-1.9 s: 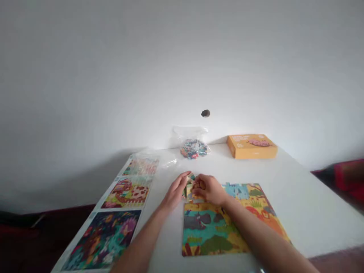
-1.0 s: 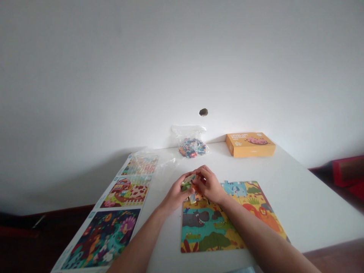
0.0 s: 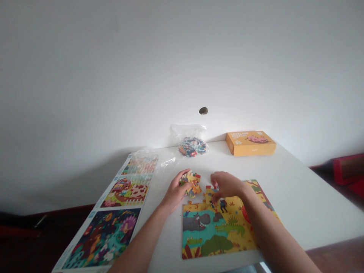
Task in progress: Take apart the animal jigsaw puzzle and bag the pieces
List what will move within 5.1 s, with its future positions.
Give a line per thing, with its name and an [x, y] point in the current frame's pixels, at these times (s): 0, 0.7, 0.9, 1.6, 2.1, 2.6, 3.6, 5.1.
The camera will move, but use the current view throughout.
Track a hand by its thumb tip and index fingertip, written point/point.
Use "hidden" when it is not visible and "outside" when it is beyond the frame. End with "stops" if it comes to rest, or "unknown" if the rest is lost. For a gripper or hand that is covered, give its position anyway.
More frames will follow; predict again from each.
animal jigsaw puzzle: [230, 218] [230, 220] [229, 221] [229, 221] [229, 221] [229, 221] [199, 209] [196, 215]
stack of puzzle pieces: [191, 183] [196, 188] [196, 188] [197, 188] [199, 188] [195, 187] [187, 176] [187, 180]
left hand: [193, 183]/[191, 170] [199, 191]/[199, 174] [198, 190]/[198, 174] [197, 185]/[197, 173] [204, 194]/[201, 176] [201, 190]/[198, 173] [190, 179]/[185, 167] [194, 183]/[191, 169]
right hand: [213, 203]/[214, 188] [217, 190]/[218, 185] [220, 188]/[219, 184] [207, 184]/[207, 182] [213, 166]/[210, 174] [205, 173]/[202, 169] [211, 172]/[218, 171] [212, 176]/[211, 174]

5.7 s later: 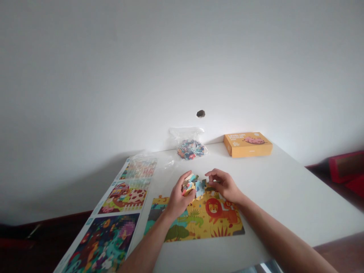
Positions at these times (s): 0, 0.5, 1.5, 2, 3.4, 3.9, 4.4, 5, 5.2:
stack of puzzle pieces: [191, 186] [196, 191] [207, 186] [199, 194] [197, 184] [189, 182] [171, 166] stops
clear plastic bag: [151, 165] [151, 165] [145, 167] [182, 174] [206, 195] [199, 192] [175, 164] stops
left hand: [195, 189]/[191, 172] [199, 200]/[198, 179] [151, 178]/[151, 177] [179, 184]/[181, 183] [181, 180]/[181, 174] [186, 181]/[185, 181] [170, 174]/[169, 179] [176, 206]/[174, 196] [173, 205]/[172, 197]
right hand: [211, 182]/[206, 177] [201, 190]/[197, 178] [206, 184]/[206, 179] [196, 193]/[191, 183] [198, 177]/[195, 176] [205, 169]/[199, 167] [191, 215]/[188, 190] [198, 214]/[195, 189] [198, 216]/[196, 191]

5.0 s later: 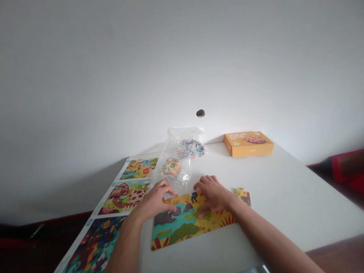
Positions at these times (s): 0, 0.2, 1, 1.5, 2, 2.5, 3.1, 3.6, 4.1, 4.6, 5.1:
animal jigsaw puzzle: [196, 218] [196, 214] [194, 220] [192, 223] [193, 224] [193, 225] [194, 219] [202, 213] [205, 210] [205, 213] [202, 214]
stack of puzzle pieces: hidden hidden hidden [185, 202] [190, 197] [171, 182] [168, 179] [174, 179] [182, 187] [182, 185] [179, 183]
lion puzzle section: hidden hidden hidden hidden hidden hidden [233, 198] [236, 189] [236, 196] stops
left hand: [176, 206]/[174, 196] [173, 206]/[171, 198] [178, 211]/[177, 200] [182, 202]/[181, 192] [189, 193]/[190, 191] [170, 180]/[168, 175] [165, 179]/[162, 174] [173, 179]/[171, 174] [184, 188]/[186, 182] [183, 186]/[183, 183] [179, 184]/[180, 179]
right hand: [198, 215]/[194, 190] [198, 216]/[196, 191] [194, 198]/[195, 195] [193, 195]/[195, 195] [196, 185]/[192, 183] [189, 221]/[184, 196] [183, 235]/[172, 199] [199, 227]/[181, 201] [192, 197]/[189, 194] [190, 205]/[194, 188] [195, 227]/[192, 207]

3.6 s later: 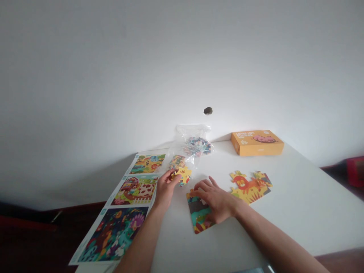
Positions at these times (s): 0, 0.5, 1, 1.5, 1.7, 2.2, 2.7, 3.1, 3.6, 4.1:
animal jigsaw puzzle: [209, 209] [213, 206] [212, 209] [209, 210] [207, 206] [204, 199] [201, 194] [200, 196] [196, 193] [193, 192]
stack of puzzle pieces: [182, 175] [190, 183] [189, 181] [186, 179] [186, 182] [188, 190] [186, 192] [190, 195] [184, 194] [181, 194]
left hand: [181, 175]/[179, 170] [191, 184]/[193, 179] [191, 182]/[191, 179] [186, 180]/[187, 175] [185, 183]/[188, 172] [194, 189]/[197, 183] [188, 185]/[192, 180] [196, 190]/[198, 183] [188, 187]/[192, 182] [182, 184]/[187, 179]
right hand: [206, 222]/[188, 196] [200, 193]/[197, 190] [198, 201]/[201, 185] [202, 222]/[199, 203] [201, 218]/[200, 199] [202, 212]/[199, 190] [203, 203]/[197, 185] [199, 210]/[191, 181] [207, 204]/[200, 187] [203, 204]/[198, 188]

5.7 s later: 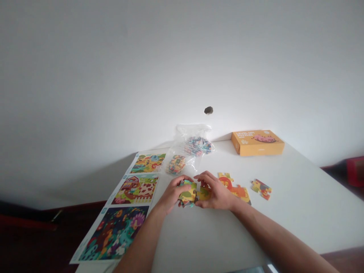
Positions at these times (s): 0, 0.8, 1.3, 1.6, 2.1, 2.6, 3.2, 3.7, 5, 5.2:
stack of puzzle pieces: [187, 194] [189, 187] [187, 184] [188, 184] [186, 184] [190, 196] [194, 203] [191, 200] [198, 193] [199, 191]
lion puzzle section: [234, 188] [231, 191] [215, 192] [213, 192] [212, 190] [212, 186] [210, 186] [209, 176] [210, 172] [201, 185]
left hand: [192, 185]/[192, 179] [189, 180]/[193, 177] [187, 176]/[192, 175] [190, 178]/[189, 171] [190, 178]/[186, 169] [195, 190]/[196, 180] [198, 199]/[204, 192] [197, 197]/[201, 185] [202, 188]/[203, 182] [197, 182]/[200, 175]
right hand: [198, 207]/[194, 180] [223, 207]/[213, 175] [207, 207]/[203, 170] [207, 206]/[201, 170] [208, 204]/[201, 171] [208, 202]/[201, 170] [206, 194]/[201, 172] [211, 169]/[211, 168] [211, 169]/[211, 175] [206, 175]/[208, 182]

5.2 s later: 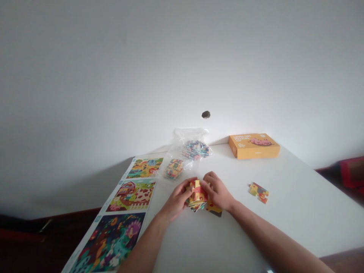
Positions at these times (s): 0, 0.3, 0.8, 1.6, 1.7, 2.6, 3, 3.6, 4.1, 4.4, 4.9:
stack of puzzle pieces: [197, 196] [197, 196] [188, 188] [196, 192] [196, 191] [197, 190] [196, 189] [197, 193] [198, 193] [198, 195] [198, 190]
small yellow puzzle edge section: [258, 192] [258, 192] [258, 192] [260, 197] [261, 197] [216, 191] [219, 196] [203, 194] hidden hidden hidden
orange puzzle corner piece: [214, 208] [214, 208] [211, 201] [197, 190] [197, 189] hidden hidden hidden hidden hidden hidden
left hand: [195, 187]/[197, 180] [197, 187]/[197, 181] [188, 181]/[186, 173] [196, 196]/[200, 181] [197, 196]/[199, 179] [198, 196]/[197, 178] [197, 194]/[197, 180] [199, 202]/[198, 184] [195, 200]/[198, 185] [195, 201]/[198, 180] [194, 198]/[197, 178]
right hand: [203, 180]/[205, 186] [200, 185]/[205, 183] [210, 212]/[209, 194] [247, 189]/[243, 176] [251, 191]/[243, 179] [216, 199]/[212, 182] [213, 196]/[214, 192] [203, 194]/[207, 189] [201, 199]/[200, 191] [200, 202]/[198, 189] [198, 199]/[196, 183]

